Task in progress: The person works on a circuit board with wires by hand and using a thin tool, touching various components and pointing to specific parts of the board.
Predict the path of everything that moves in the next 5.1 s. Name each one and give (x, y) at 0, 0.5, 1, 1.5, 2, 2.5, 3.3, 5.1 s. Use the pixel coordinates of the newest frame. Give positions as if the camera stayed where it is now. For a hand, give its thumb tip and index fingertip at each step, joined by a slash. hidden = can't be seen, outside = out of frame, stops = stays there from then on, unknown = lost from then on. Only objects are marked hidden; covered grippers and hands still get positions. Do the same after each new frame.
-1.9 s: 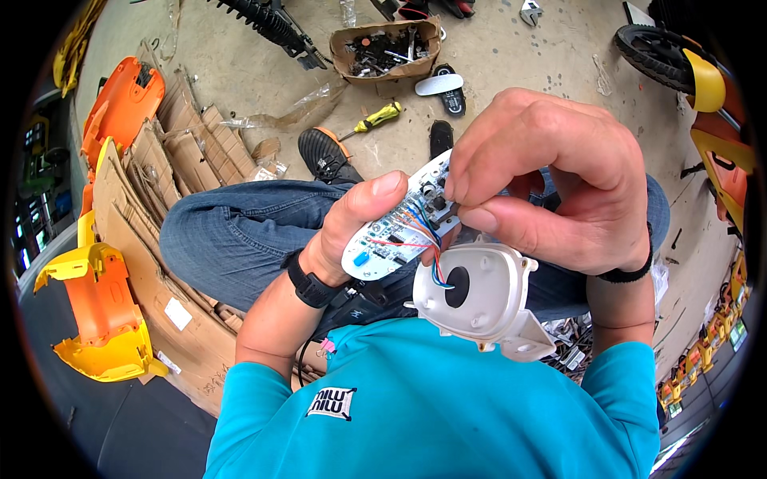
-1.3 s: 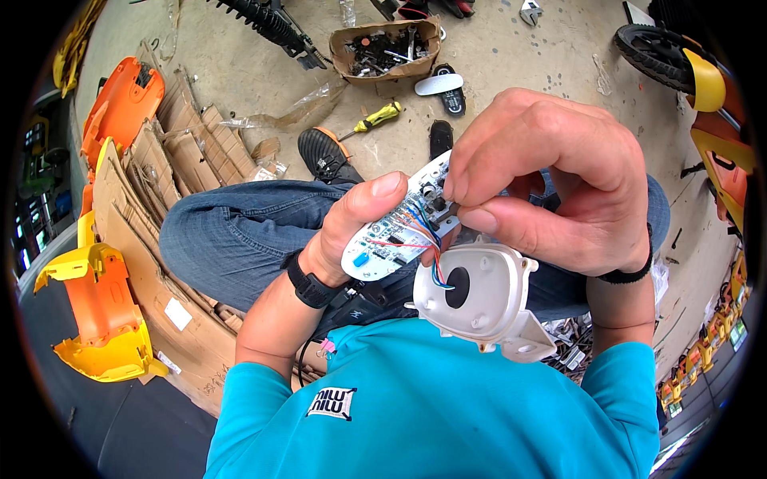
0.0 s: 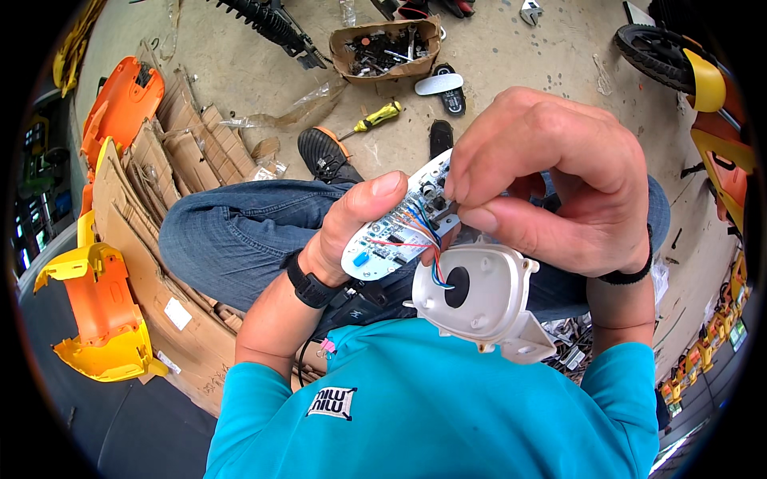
white oval circuit board with wires: (405, 217) (405, 217) (406, 216) (409, 213) (411, 209) (412, 205) stops
white plastic housing cover: (475, 293) (475, 294) (477, 292) (479, 287) (480, 280) (482, 270) (482, 269) (484, 261)
thin dark screwdriver bit: (448, 213) (448, 213) (453, 205) (464, 197) (477, 174) (493, 131) (484, 145) hidden
left hand: (364, 161)/(454, 194) (367, 162)/(456, 190) (353, 157)/(452, 186) (359, 153)/(458, 189) (364, 150)/(460, 188) (362, 150)/(455, 178) (360, 149)/(450, 169) (367, 144)/(458, 172)
right hand: (477, 212)/(482, 197) (482, 212)/(486, 195) (483, 207)/(487, 189) (491, 192)/(489, 164) (496, 170)/(491, 128) (516, 125)/(521, 86) (491, 140)/(494, 103) unknown

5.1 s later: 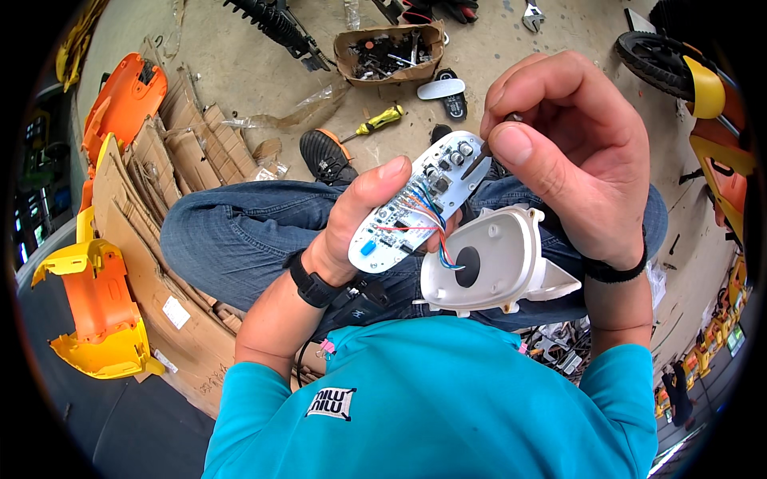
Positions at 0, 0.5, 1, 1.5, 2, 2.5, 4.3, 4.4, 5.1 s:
white oval circuit board with wires: (419, 202) (419, 201) (419, 199) (420, 199) (418, 201) (403, 189) (372, 163) (370, 160) (347, 146)
white plastic housing cover: (487, 261) (486, 257) (486, 253) (487, 253) (486, 257) (478, 243) (470, 183) (466, 178) (439, 183)
thin dark screwdriver bit: hidden (485, 151) (486, 147) (487, 144) (481, 150) (508, 133) hidden hidden hidden
left hand: (374, 144)/(462, 174) (372, 142)/(461, 173) (375, 140)/(462, 171) (373, 141)/(460, 170) (372, 142)/(460, 176) (351, 132)/(445, 152) (309, 111)/(407, 119) (304, 109)/(400, 113) (287, 106)/(389, 109)

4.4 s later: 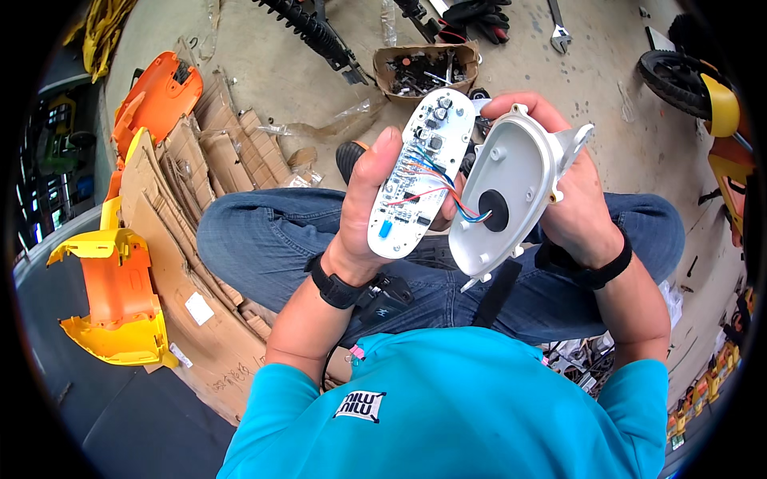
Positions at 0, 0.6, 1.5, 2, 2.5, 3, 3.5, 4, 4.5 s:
white oval circuit board with wires: (422, 174) (402, 159) (387, 133) (429, 180) (462, 219) (494, 262) (482, 265) (435, 231) (426, 220)
white plastic housing cover: (506, 195) (482, 198) (441, 131) (430, 108) (453, 167) (453, 240) (434, 213) (367, 182) (372, 169)
thin dark screwdriver bit: hidden hidden hidden hidden hidden hidden hidden (565, 105) (504, 205)
left hand: (363, 121)/(449, 132) (347, 117)/(440, 128) (343, 100)/(415, 112) (407, 132)/(445, 117) (437, 165)/(478, 197) (463, 189)/(528, 272) (451, 200)/(533, 267) (381, 171)/(497, 228) (364, 156)/(478, 187)
right hand: (510, 127)/(486, 117) (481, 190)/(452, 165) (497, 171)/(472, 157) (511, 137)/(478, 121) (487, 143)/(479, 141) (472, 162)/(485, 181) (435, 133)/(429, 123) (597, 123)/(557, 87) (538, 246)/(512, 207)

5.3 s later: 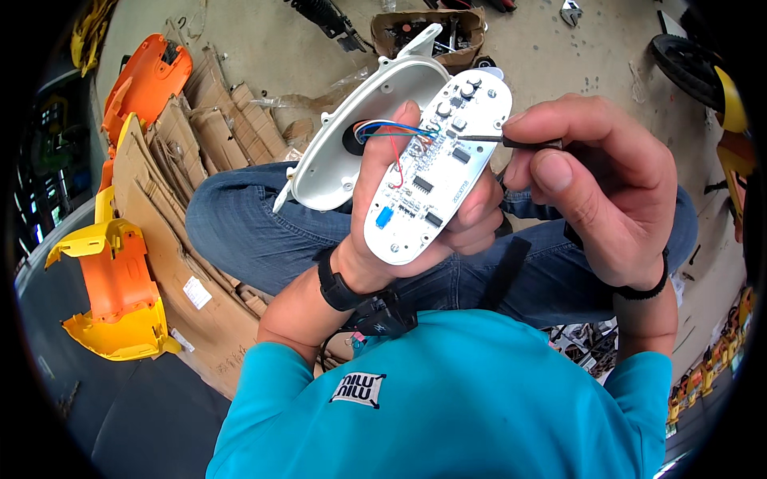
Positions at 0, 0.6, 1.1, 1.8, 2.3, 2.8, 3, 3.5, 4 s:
left hand: (383, 100)/(475, 190) (385, 102)/(475, 143) (374, 102)/(478, 144) (374, 103)/(478, 142) stops
right hand: (553, 172)/(512, 124) (540, 155)/(513, 117) (534, 156)/(511, 120) (531, 156)/(513, 122) (530, 161)/(511, 126) (531, 158)/(512, 123) (532, 156)/(513, 125) (536, 152)/(515, 121) (539, 148)/(516, 120)

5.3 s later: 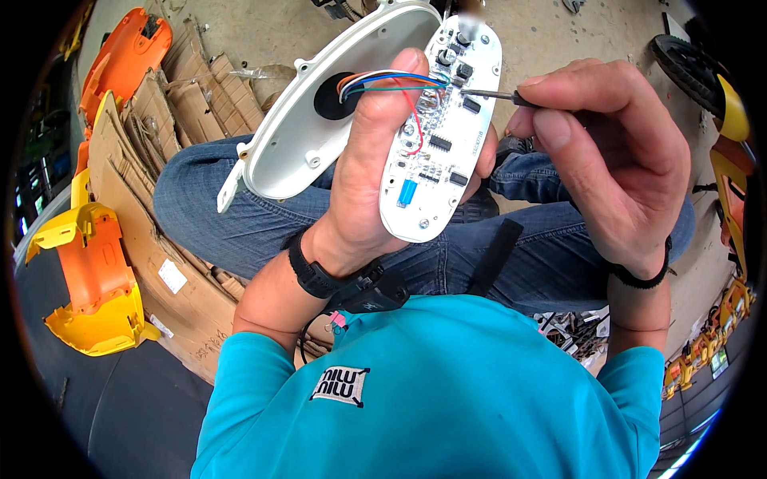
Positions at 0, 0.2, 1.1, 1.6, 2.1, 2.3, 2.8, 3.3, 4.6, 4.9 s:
white oval circuit board with wires: (441, 126) (445, 129) (441, 132) (456, 184) (449, 151) (451, 147) (451, 145) (449, 145) (454, 148) (455, 148)
white plastic housing cover: (336, 98) (339, 98) (340, 103) (344, 146) (344, 114) (344, 110) (344, 107) (342, 106) (347, 109) (348, 109)
thin dark screwdriver bit: (515, 97) (515, 99) (542, 99) (586, 185) (546, 135) (538, 131) (527, 124) (528, 124) (534, 126) (532, 134)
left hand: (370, 62)/(480, 95) (377, 63)/(483, 100) (365, 68)/(470, 125) (388, 115)/(512, 169) (377, 86)/(497, 124) (373, 82)/(497, 110) (372, 76)/(498, 110) (369, 73)/(498, 100) (372, 75)/(504, 111) (373, 80)/(500, 109)
right hand: (555, 122)/(538, 87) (554, 116)/(536, 78) (566, 129)/(551, 96) (579, 197)/(604, 160) (551, 170)/(549, 133) (545, 167)/(536, 114) (532, 152)/(524, 104) (538, 153)/(526, 107) (544, 153)/(533, 109) (543, 156)/(530, 116)

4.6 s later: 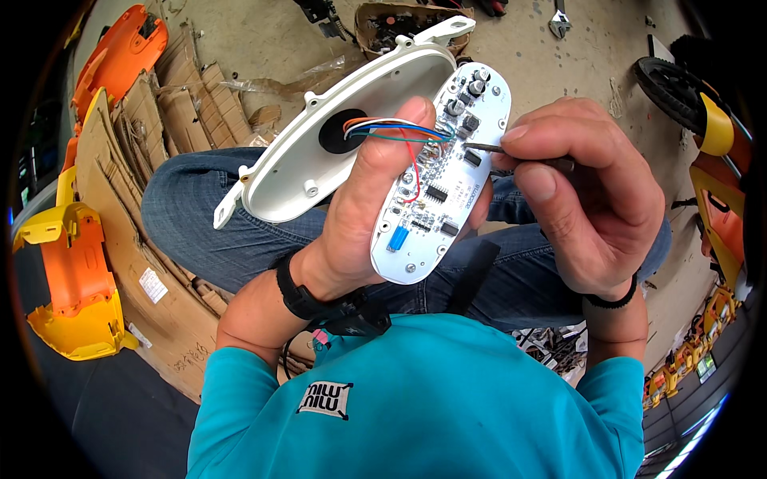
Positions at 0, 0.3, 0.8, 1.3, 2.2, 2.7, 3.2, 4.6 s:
white plastic housing cover: (343, 132) (344, 132) (344, 132) (343, 131) (350, 136) (349, 135) (354, 144) (351, 142)
thin dark screwdriver bit: (515, 154) (513, 162) (515, 158) (515, 158) (520, 156) (521, 157) (516, 170) (512, 172)
left hand: (369, 101)/(488, 139) (369, 105)/(485, 137) (371, 106)/(488, 140) (370, 104)/(481, 132) (390, 95)/(499, 150) (390, 99)/(499, 151) (395, 114)/(489, 164) (386, 111)/(490, 151)
right hand: (524, 179)/(515, 139) (522, 181)/(513, 146) (527, 177)/(514, 139) (524, 176)/(514, 140) (532, 177)/(521, 146) (533, 174)/(521, 142) (521, 187)/(518, 162) (522, 190)/(513, 161)

